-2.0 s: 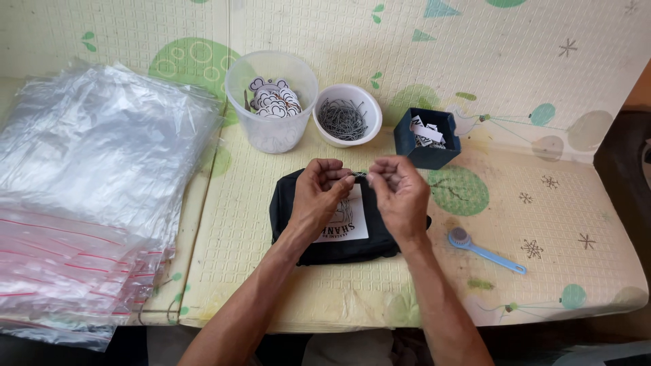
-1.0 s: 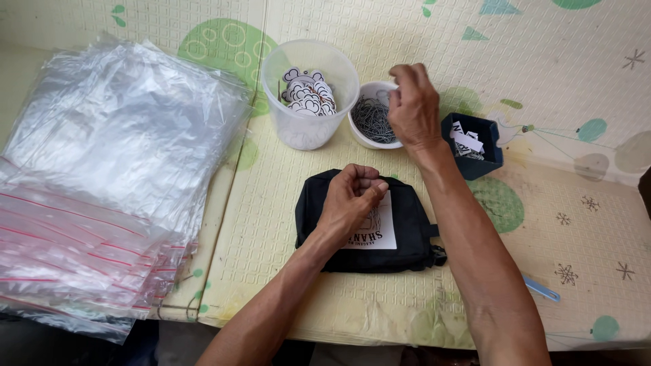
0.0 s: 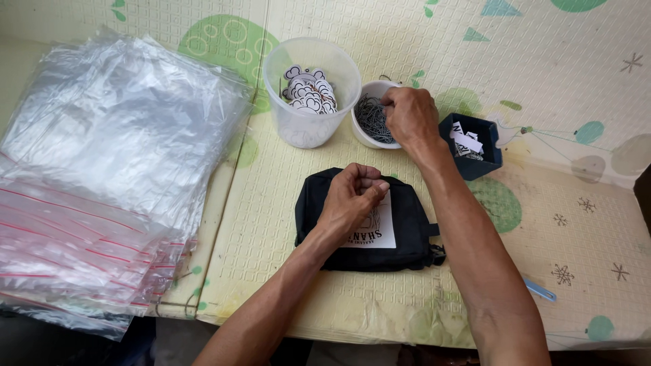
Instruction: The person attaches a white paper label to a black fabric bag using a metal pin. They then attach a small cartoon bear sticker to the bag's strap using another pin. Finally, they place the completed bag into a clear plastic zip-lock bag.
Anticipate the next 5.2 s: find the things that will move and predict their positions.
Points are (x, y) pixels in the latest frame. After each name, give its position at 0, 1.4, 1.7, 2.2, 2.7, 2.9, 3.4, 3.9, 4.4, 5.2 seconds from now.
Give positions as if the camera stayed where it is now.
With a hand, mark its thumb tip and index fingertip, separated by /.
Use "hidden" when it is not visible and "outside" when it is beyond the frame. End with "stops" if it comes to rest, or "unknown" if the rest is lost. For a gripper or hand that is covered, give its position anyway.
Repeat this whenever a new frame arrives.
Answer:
gray tag string: (380, 179) (404, 156) (399, 190) (380, 187) (370, 196) (370, 197) (367, 201) (391, 216) (388, 204) (381, 208)
left hand: (386, 186)/(379, 178) (379, 168)/(378, 154) (398, 190)/(394, 177) (383, 174)/(372, 163) (384, 175)/(365, 145) (381, 175)/(360, 137) (379, 174)/(361, 142) (410, 219)/(399, 186) (398, 197)/(387, 174) (392, 188)/(381, 170)
right hand: (386, 106)/(380, 102) (424, 152)/(430, 138) (403, 191)/(407, 174) (377, 200)/(375, 199) (362, 206)/(361, 206) (361, 205)/(358, 206) (359, 209)/(357, 214) (382, 222)/(381, 226) (393, 213)/(381, 214) (385, 223)/(378, 225)

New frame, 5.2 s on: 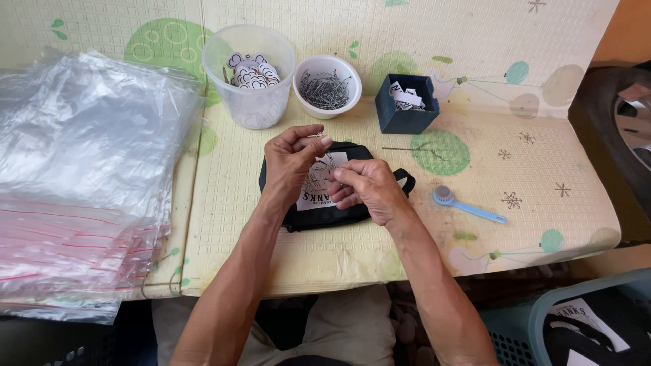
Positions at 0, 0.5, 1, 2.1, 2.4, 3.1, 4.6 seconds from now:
gray tag string: (328, 160) (350, 169) (358, 179) (353, 168) (359, 174) (412, 193) (381, 212)
left hand: (332, 139)/(322, 127) (341, 152)/(337, 141) (352, 163)/(344, 153) (346, 154)/(342, 145) (358, 178)/(354, 154) (364, 188)/(368, 179) (367, 193)/(371, 193)
right hand: (333, 172)/(329, 176) (363, 181)/(358, 189) (371, 189)/(372, 191) (363, 168)/(360, 172) (367, 174)/(363, 179) (424, 188)/(417, 189) (387, 210)/(385, 215)

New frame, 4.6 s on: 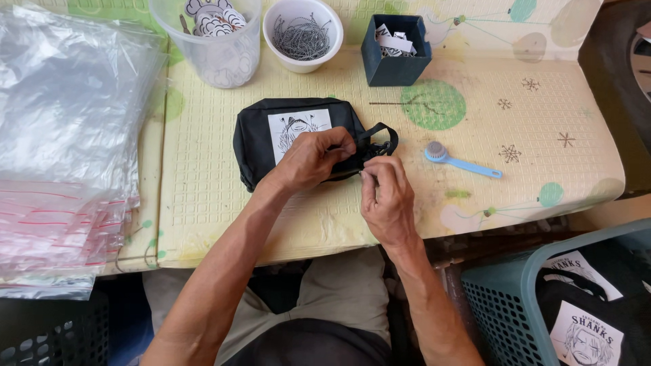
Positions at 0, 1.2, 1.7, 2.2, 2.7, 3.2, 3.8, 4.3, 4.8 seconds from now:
gray tag string: (362, 172) (363, 166) (366, 162) (367, 161) (365, 159) (367, 157) (368, 159) (365, 158) (363, 157)
left hand: (348, 151)/(351, 151) (352, 165)/(352, 160) (363, 161)/(361, 159) (360, 163)/(365, 158) (360, 161)/(364, 155) (359, 163)/(364, 155) (356, 163)/(358, 162) (352, 159)/(360, 152) (353, 155)/(362, 152)
right hand: (369, 169)/(367, 174) (371, 164)/(371, 169) (372, 162)/(371, 164) (373, 162)/(373, 164) (372, 158)/(371, 162) (374, 158)/(372, 160) (376, 159)/(376, 160) (372, 159)/(371, 163) (369, 158)/(369, 160)

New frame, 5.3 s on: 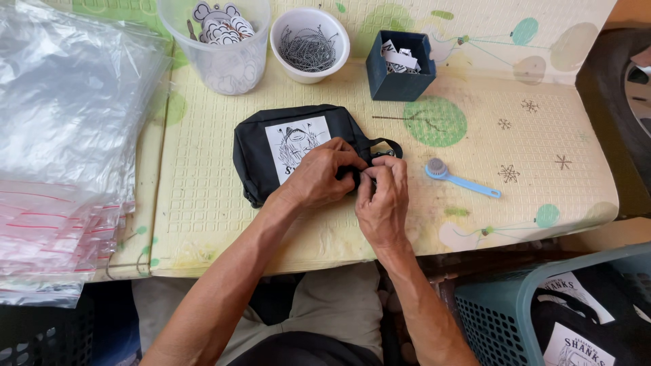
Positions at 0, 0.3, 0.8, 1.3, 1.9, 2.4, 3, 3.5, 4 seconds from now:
left hand: (353, 177)/(366, 168) (353, 176)/(366, 169) (349, 172)/(366, 169) (352, 170)/(365, 168) (354, 173)/(360, 171) (359, 173)/(357, 170) (360, 170)/(358, 167) (359, 164)/(358, 162) (351, 152)/(354, 153)
right hand: (365, 175)/(368, 177) (365, 174)/(367, 177) (363, 176)/(365, 179) (361, 176)/(362, 178) (367, 174)/(366, 175) (366, 173)/(367, 176) (373, 173)/(371, 175) (375, 168)/(371, 163) (365, 161)/(364, 162)

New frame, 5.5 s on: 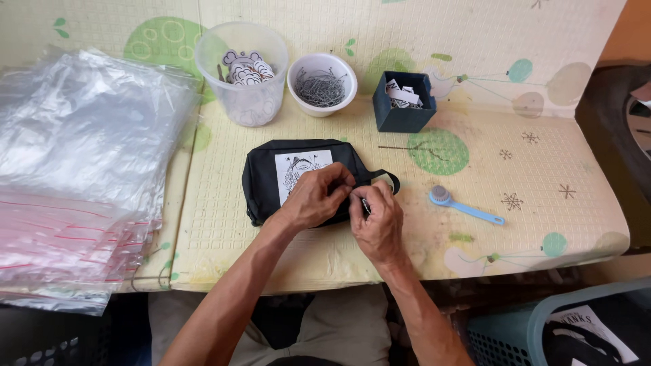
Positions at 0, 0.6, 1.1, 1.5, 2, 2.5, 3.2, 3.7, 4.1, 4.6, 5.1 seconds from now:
gray tag string: (351, 192) (345, 195) (344, 194) (344, 194) (349, 193) (355, 188) stops
cartoon bear tag: hidden hidden hidden (254, 54) (325, 176) (329, 179) (344, 183) (339, 179) (342, 182) (342, 194) (340, 193)
left hand: (347, 189)/(351, 185) (244, 66)/(254, 61) (237, 76)/(242, 74) (232, 38)/(239, 41) (323, 181)/(327, 174) (330, 185)/(328, 169) (339, 188)/(348, 184) (340, 184)/(336, 178) (336, 184)/(342, 183) (356, 219)/(345, 190) (337, 192)/(345, 183)
right hand: (354, 194)/(354, 197) (350, 196)/(351, 201) (349, 195)/(351, 200) (349, 195)/(350, 199) (354, 193)/(355, 197) (359, 190)/(358, 193) stops

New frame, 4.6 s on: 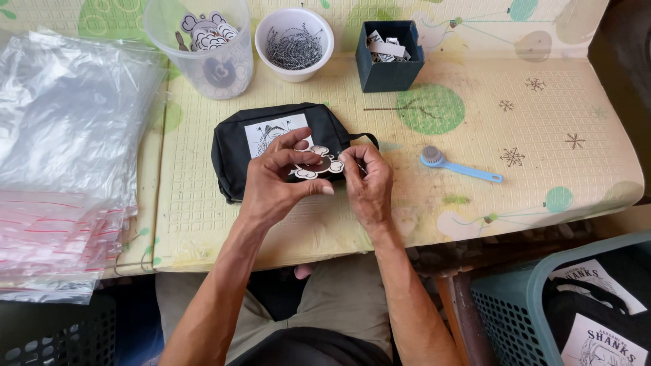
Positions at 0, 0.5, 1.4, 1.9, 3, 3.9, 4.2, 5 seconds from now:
gray tag string: (340, 154) (337, 155) (343, 149) (344, 150) (342, 153) (341, 156) (337, 161) (338, 167)
cartoon bear tag: (316, 163) (316, 162) (322, 157) (326, 162) (331, 169) (334, 171) (336, 159) (328, 167)
left hand: (333, 188)/(319, 159) (313, 162)/(321, 151) (331, 158)/(339, 145) (331, 163)/(339, 150) (339, 163)/(341, 156) (335, 157)/(327, 156) (336, 160)/(324, 160) (338, 175)/(342, 166)
right hand: (344, 153)/(344, 160) (341, 154)/(340, 161) (344, 153)/(344, 158) (347, 152)/(345, 159) (346, 156)/(345, 159) (347, 155)/(343, 157) (338, 167)/(338, 165) (343, 167)/(343, 170)

